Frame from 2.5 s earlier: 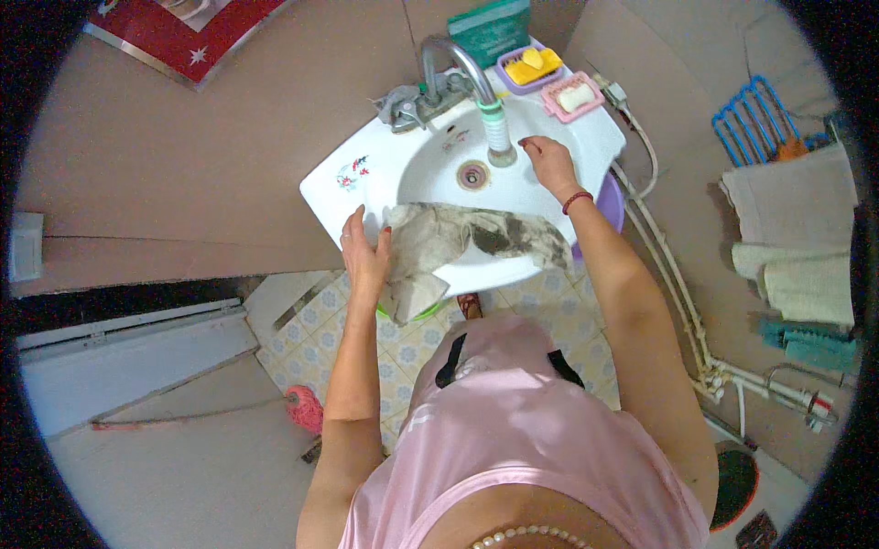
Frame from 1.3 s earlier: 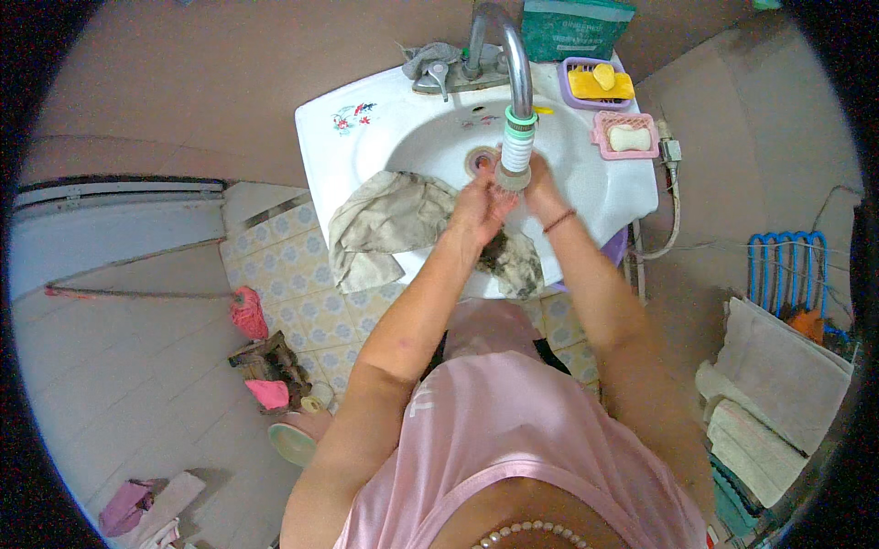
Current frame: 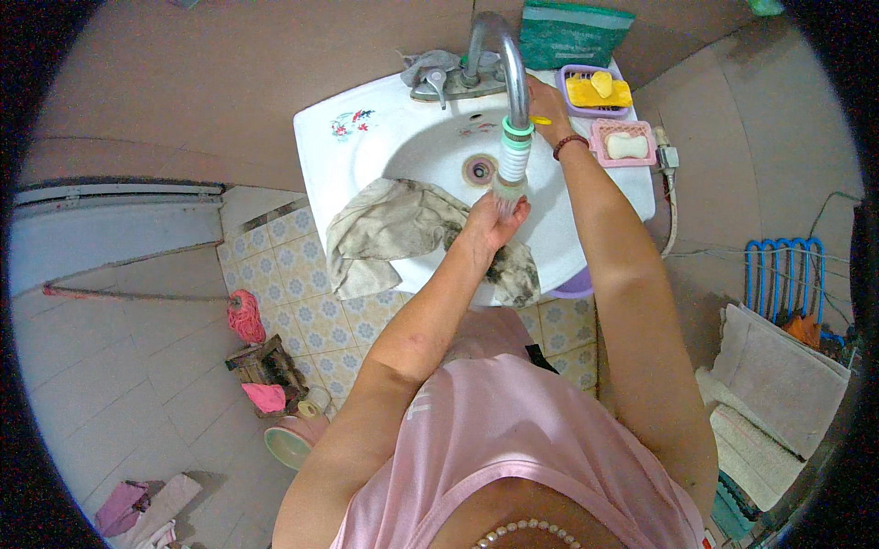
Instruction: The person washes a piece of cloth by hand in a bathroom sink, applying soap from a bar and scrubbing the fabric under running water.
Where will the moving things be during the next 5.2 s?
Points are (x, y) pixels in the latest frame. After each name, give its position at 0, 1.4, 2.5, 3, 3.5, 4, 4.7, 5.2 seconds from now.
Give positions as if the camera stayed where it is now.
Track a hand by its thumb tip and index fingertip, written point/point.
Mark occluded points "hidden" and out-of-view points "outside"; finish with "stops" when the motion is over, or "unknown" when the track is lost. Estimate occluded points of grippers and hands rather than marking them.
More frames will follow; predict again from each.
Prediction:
stained grey-white cloth: (415, 226) (415, 226) (415, 226) (415, 226) (415, 226) (437, 235) (426, 223) (425, 218)
metal faucet handle: (503, 71) (521, 79) stops
left hand: (505, 182)/(512, 186) (492, 206)/(494, 210) (502, 204)/(506, 207) (495, 208)/(495, 214) (486, 206)/(481, 187) (429, 185)/(434, 185) (480, 198)/(468, 198) (465, 197)/(471, 198)
right hand: (521, 88)/(517, 74) (526, 226)/(509, 214) (513, 210)/(506, 199) (502, 211)/(498, 213) (491, 207)/(490, 202) (497, 246)/(512, 239) (500, 210)/(493, 205) (491, 199)/(494, 183)

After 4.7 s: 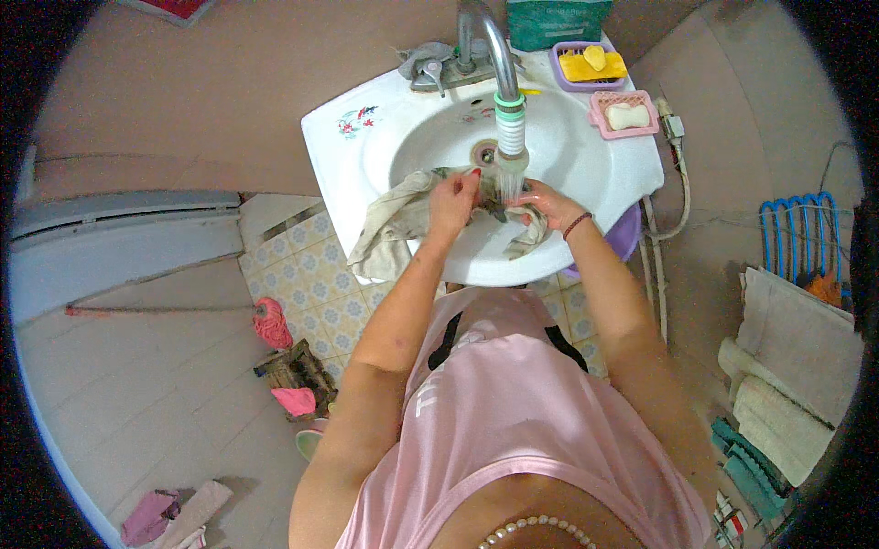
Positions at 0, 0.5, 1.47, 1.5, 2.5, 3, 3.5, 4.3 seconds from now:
stained grey-white cloth: (437, 209) (435, 205) (448, 213) (447, 214) (448, 215) (454, 214) (446, 212) (454, 210)
left hand: (489, 181)/(478, 183) (474, 183)/(481, 184) (497, 182)/(515, 187) (496, 183)/(514, 187) (481, 188)/(476, 192) (469, 205)/(466, 197) (482, 221)/(470, 211) (474, 240)/(460, 231)
right hand: (510, 192)/(502, 188) (500, 183)/(502, 167) (510, 182)/(513, 185) (510, 183)/(513, 187) (504, 172)/(494, 163) (497, 187)/(490, 184) (503, 179)/(496, 177) (504, 185)/(494, 180)

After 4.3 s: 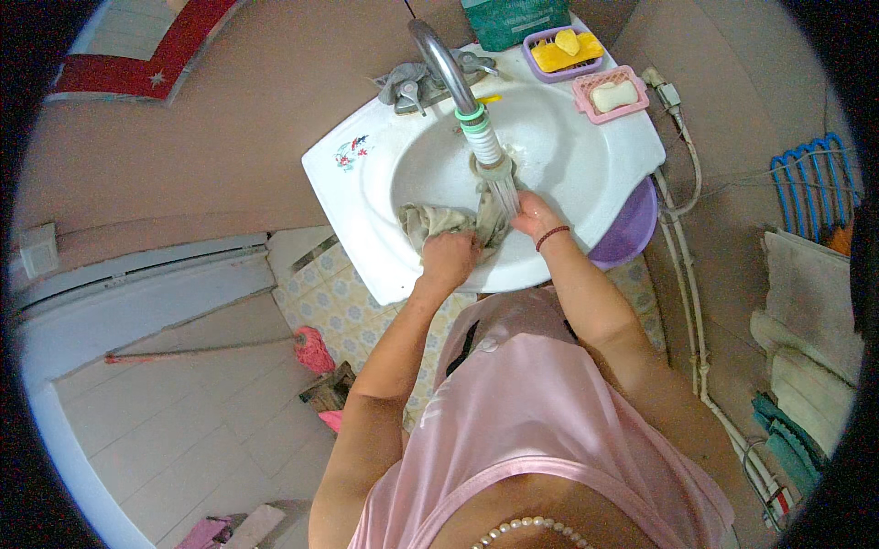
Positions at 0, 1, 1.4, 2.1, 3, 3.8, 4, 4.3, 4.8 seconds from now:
stained grey-white cloth: (460, 222) (490, 219) (472, 213) (470, 210) (492, 209) (456, 213) (486, 209) (500, 209) (489, 207)
left hand: (483, 248)/(469, 241) (488, 183)/(514, 193) (480, 190)/(483, 183) (491, 189)/(507, 190) (480, 188)/(504, 182) (472, 181)/(492, 183) (487, 183)/(502, 187) (480, 190)/(472, 180) (401, 284)/(389, 226)
right hand: (508, 188)/(497, 185) (511, 173)/(500, 168) (506, 215)/(507, 198) (491, 204)/(498, 199) (508, 177)/(517, 172) (461, 237)/(464, 223) (500, 188)/(508, 176) (517, 185)/(513, 174) (526, 197)/(525, 183)

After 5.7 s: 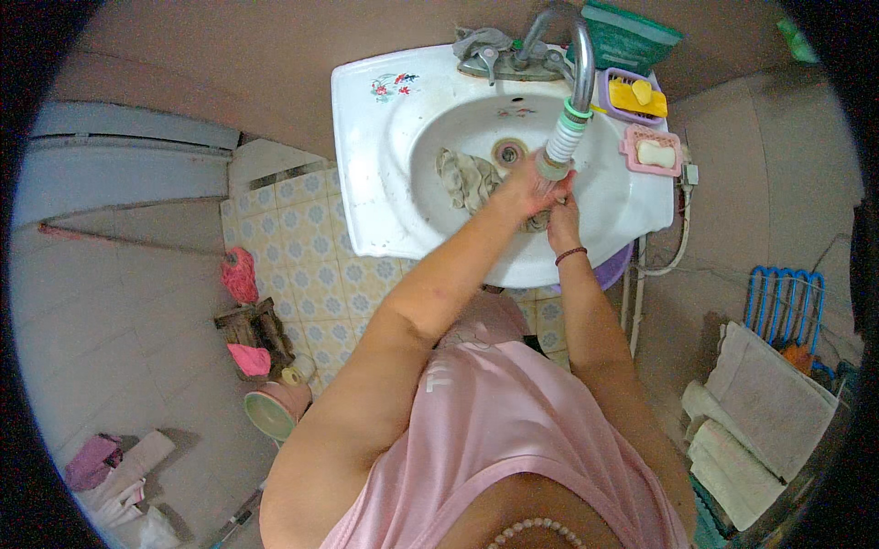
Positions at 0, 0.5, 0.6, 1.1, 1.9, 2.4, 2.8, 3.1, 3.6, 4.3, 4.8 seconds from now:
stained grey-white cloth: (481, 188) (487, 191) (486, 190) (474, 184) (494, 192) (492, 190) (495, 188) (472, 175) (514, 179) (534, 201) (517, 194)
left hand: (547, 146)/(560, 153) (393, 234)/(374, 175) (412, 234)/(390, 178) (537, 160)/(549, 163) (479, 142)/(470, 107) (419, 230)/(418, 180) (499, 186)/(503, 204) (492, 157)/(514, 173) (501, 168)/(526, 171) (515, 172)/(533, 177) (513, 160)/(537, 176)
right hand: (554, 187)/(553, 179) (540, 190)/(544, 182) (540, 192)/(544, 183) (544, 189)/(542, 183) (539, 198)/(542, 186) (539, 197)/(544, 183) (549, 189)/(541, 176) (481, 197)/(488, 190) (541, 176)/(539, 167) (531, 165)/(535, 162) (506, 203)/(512, 185)

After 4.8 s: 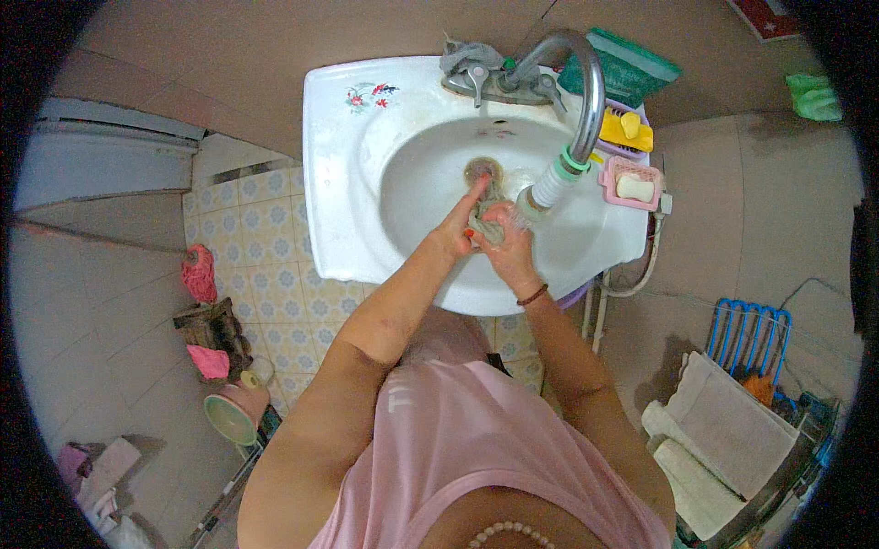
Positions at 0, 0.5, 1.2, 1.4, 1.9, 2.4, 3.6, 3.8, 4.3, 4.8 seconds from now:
stained grey-white cloth: (490, 220) (496, 231) (471, 210) (467, 212) (453, 210) (479, 219) (459, 212) (441, 202) (452, 198) (451, 181)
left hand: (489, 184)/(512, 200) (497, 194)/(492, 209) (461, 202)/(463, 205) (422, 187)/(428, 196) (415, 178)/(429, 189) (464, 196)/(479, 214) (457, 206)/(452, 188) (441, 182)/(445, 184) (397, 179)/(408, 180) (460, 195)/(460, 184)
right hand: (479, 228)/(486, 210) (511, 196)/(497, 195) (505, 213)/(506, 192) (518, 220)/(525, 197) (476, 237)/(482, 209) (506, 210)/(486, 195) (471, 195)/(471, 166) (447, 221)/(453, 198) (526, 191)/(519, 183) (441, 204)/(445, 204)

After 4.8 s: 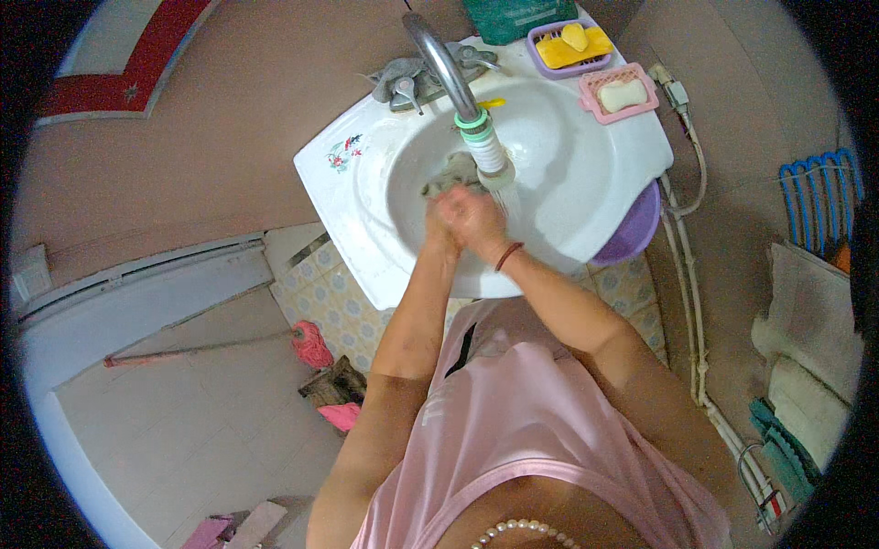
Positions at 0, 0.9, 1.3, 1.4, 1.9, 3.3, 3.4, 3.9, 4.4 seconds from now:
stained grey-white cloth: (452, 184) (430, 229) (415, 220) (416, 203) (444, 208) (446, 206) (428, 210) (467, 201) (461, 207)
left hand: (469, 191)/(468, 181) (381, 225)/(401, 228) (370, 235)/(373, 233) (360, 236)/(360, 223) (430, 256)/(428, 231) (451, 185)/(470, 190) (442, 187)/(465, 186) (452, 195)/(469, 187) (465, 201)/(480, 197)
right hand: (445, 209)/(453, 208) (500, 170)/(493, 157) (497, 171)/(495, 156) (519, 151)/(518, 144) (522, 169)/(515, 149) (478, 190)/(484, 183) (440, 219)/(449, 218) (497, 124)/(508, 103) (493, 154)/(498, 144)

